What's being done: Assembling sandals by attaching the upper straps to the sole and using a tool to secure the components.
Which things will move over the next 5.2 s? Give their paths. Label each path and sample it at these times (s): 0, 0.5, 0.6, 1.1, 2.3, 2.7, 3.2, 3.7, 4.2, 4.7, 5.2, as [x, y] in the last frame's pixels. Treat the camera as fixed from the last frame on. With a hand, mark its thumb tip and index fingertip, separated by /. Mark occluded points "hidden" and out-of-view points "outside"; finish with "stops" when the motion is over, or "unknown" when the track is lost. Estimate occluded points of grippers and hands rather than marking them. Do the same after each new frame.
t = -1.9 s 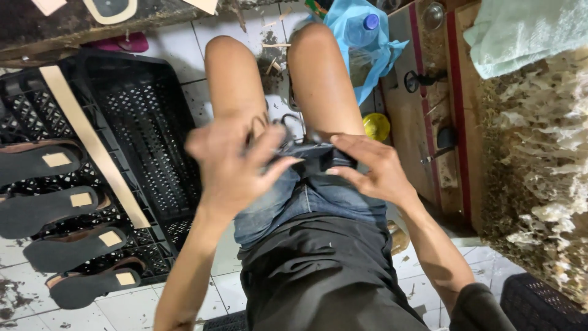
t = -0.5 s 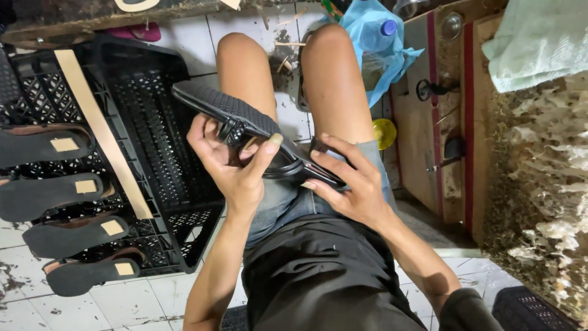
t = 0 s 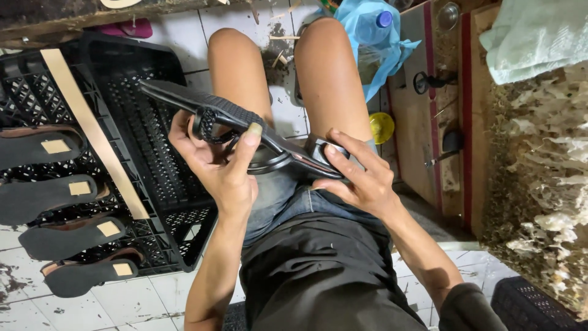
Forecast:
black heeled sandal: [250, 131] [245, 133] [244, 132] [244, 136] [277, 149] [277, 149] [277, 149] [277, 149] [277, 149] [277, 149] [275, 141]
cobbler's hammer: hidden hidden hidden hidden [249, 13] [249, 13] [249, 13] [249, 13] [249, 13] [249, 13] outside
left hand: [258, 129]/[189, 111] [262, 136]/[182, 118] [261, 136]/[183, 119] [267, 149]/[187, 133] [270, 182]/[292, 160] [279, 154]/[295, 179] [298, 132]/[294, 146] [287, 106]/[281, 126] [261, 97]/[268, 102] [263, 130]/[257, 100] [225, 149]/[221, 141]
right hand: [317, 180]/[325, 151] [325, 177]/[329, 160] [324, 180]/[329, 158] [314, 179]/[318, 156] [298, 214]/[292, 198] [282, 258]/[276, 197] [279, 239]/[298, 208] [267, 203]/[276, 138] [280, 176]/[309, 92] [294, 38]/[286, 20] outside

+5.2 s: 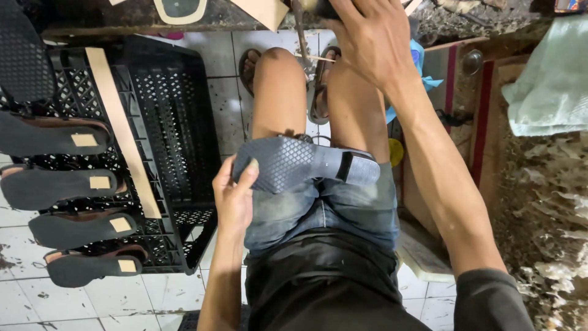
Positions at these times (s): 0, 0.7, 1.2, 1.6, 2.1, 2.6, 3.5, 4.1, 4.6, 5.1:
black heeled sandal: [303, 164] [324, 179] [324, 198] [324, 196] [328, 192] [324, 195] [324, 195] [328, 199] [340, 213] [341, 247]
cobbler's hammer: [311, 7] [407, 192] [405, 186] [400, 180] [416, 171] [405, 189] [407, 198] [425, 204] [475, 252] [451, 259]
left hand: [255, 166]/[252, 157] [314, 170]/[331, 113] [330, 188]/[336, 133] [334, 189]/[339, 134] [333, 199]/[338, 129] [330, 190]/[334, 129] [334, 189]/[338, 127] [332, 177]/[331, 130] [354, 245]/[357, 196] [353, 278]/[354, 238]
right hand: [329, 13]/outside [385, 188]/[379, 175] [372, 186]/[374, 172] [360, 186]/[363, 171] [377, 164]/[380, 147] [366, 189]/[369, 173] [361, 194]/[368, 180] [389, 199]/[387, 184] [414, 256]/[419, 228] [401, 266]/[395, 241]

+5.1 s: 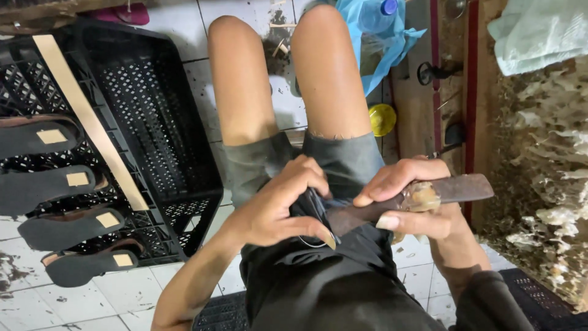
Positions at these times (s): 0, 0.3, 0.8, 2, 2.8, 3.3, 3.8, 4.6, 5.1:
black heeled sandal: [315, 210] [323, 223] [281, 120] [290, 131] [289, 138] [291, 136] [296, 135] [296, 153] [295, 150]
cobbler's hammer: [415, 198] [413, 193] [393, 227] [394, 201] [386, 183] [382, 172] [345, 185] [363, 174] [356, 165]
left hand: [326, 238]/[327, 198] [324, 234]/[328, 207] [362, 209]/[363, 188] [320, 194]/[296, 162] [309, 185]/[298, 162] [313, 183]/[301, 160] [299, 184]/[296, 157] [305, 197]/[282, 106] [309, 191]/[282, 106]
right hand: [375, 220]/[367, 195] [381, 218]/[372, 193] [345, 216]/[362, 194] [358, 204]/[361, 189] [358, 190]/[355, 174] [348, 180]/[348, 165] [312, 186]/[323, 169] [332, 185]/[336, 172] [328, 163]/[329, 153]

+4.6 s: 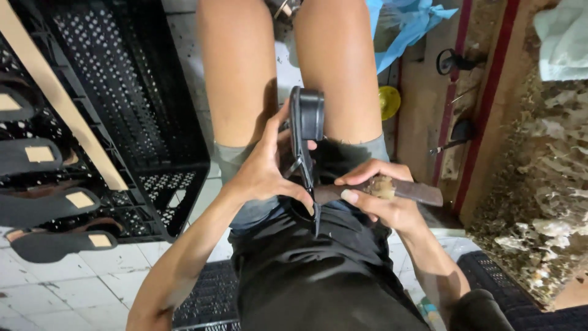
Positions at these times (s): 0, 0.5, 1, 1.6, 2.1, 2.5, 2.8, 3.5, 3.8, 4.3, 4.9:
black heeled sandal: [303, 156] [303, 153] [304, 157] [306, 157] [307, 151] [310, 156] [309, 157] [310, 151] [309, 149] [309, 148] [302, 133]
cobbler's hammer: [379, 188] [372, 177] [377, 200] [386, 184] [376, 178] [384, 183] [385, 178] [389, 157] [380, 152] [380, 158] [380, 167]
left hand: [310, 207]/[290, 98] [316, 202]/[290, 98] [314, 201]/[289, 94] [311, 199]/[290, 101] [312, 194]/[295, 96] [308, 187]/[294, 100] [305, 168]/[305, 86] [302, 157]/[309, 88] [307, 154]/[312, 92] [303, 153]/[309, 88] [299, 101]/[301, 80]
right hand: [342, 197]/[347, 183] [340, 172]/[342, 160] [340, 207]/[344, 193] [352, 192]/[354, 178] [336, 186]/[339, 172] [346, 185]/[352, 168] [349, 178]/[352, 163] [356, 162]/[357, 147] [342, 161]/[347, 147] [335, 164]/[343, 148] [341, 156]/[347, 142]

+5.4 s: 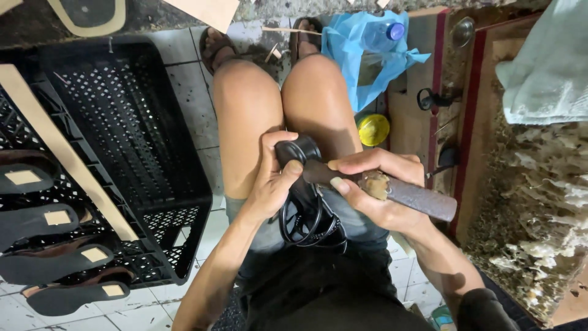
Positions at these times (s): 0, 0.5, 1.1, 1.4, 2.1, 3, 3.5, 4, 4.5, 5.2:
black heeled sandal: [303, 188] [320, 226] [329, 230] [318, 235] [317, 208] [301, 204] [304, 205] [318, 231] [316, 228] [314, 226]
cobbler's hammer: [375, 186] [463, 275] [457, 264] [470, 245] [463, 245] [366, 197] [369, 216] [387, 229] [383, 239] [380, 232]
left hand: [300, 163]/[295, 138] [337, 248]/[329, 201] [353, 245]/[342, 205] [341, 248]/[319, 208] [294, 166]/[330, 156] [288, 124]/[305, 133] [288, 129]/[303, 135] [322, 183]/[310, 157] [322, 227]/[310, 156] [313, 221]/[302, 152]
right hand: [339, 180]/[342, 170] [398, 259]/[411, 253] [392, 268]/[392, 246] [411, 245]/[415, 221] [399, 233]/[408, 219] [329, 183]/[329, 173] [334, 205]/[334, 194] [360, 220]/[358, 208] [354, 232]/[353, 223] [353, 226]/[352, 216]

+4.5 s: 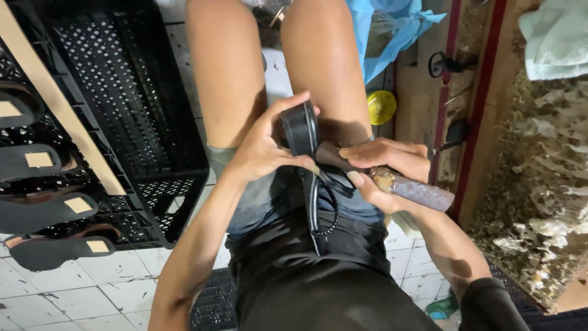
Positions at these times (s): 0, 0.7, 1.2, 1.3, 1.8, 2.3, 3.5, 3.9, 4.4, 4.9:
cobbler's hammer: [383, 179] [380, 175] [369, 186] [363, 190] [372, 216] [381, 192] [376, 189] [373, 194] [369, 201] [378, 199]
left hand: [316, 173]/[307, 94] [307, 168]/[298, 90] [308, 164]/[299, 91] [310, 168]/[303, 92] [310, 171]/[299, 91] [312, 173]/[308, 97] [308, 182]/[306, 98] [310, 178]/[304, 95] [306, 190]/[294, 99] [321, 223]/[284, 128]
right hand: [351, 172]/[351, 162] [350, 168]/[349, 159] [341, 175]/[337, 167] [338, 182]/[334, 175] [343, 205]/[341, 193] [351, 183]/[350, 172] [345, 187]/[345, 178] [342, 185]/[343, 181] [338, 194]/[338, 188] [347, 200]/[346, 186]

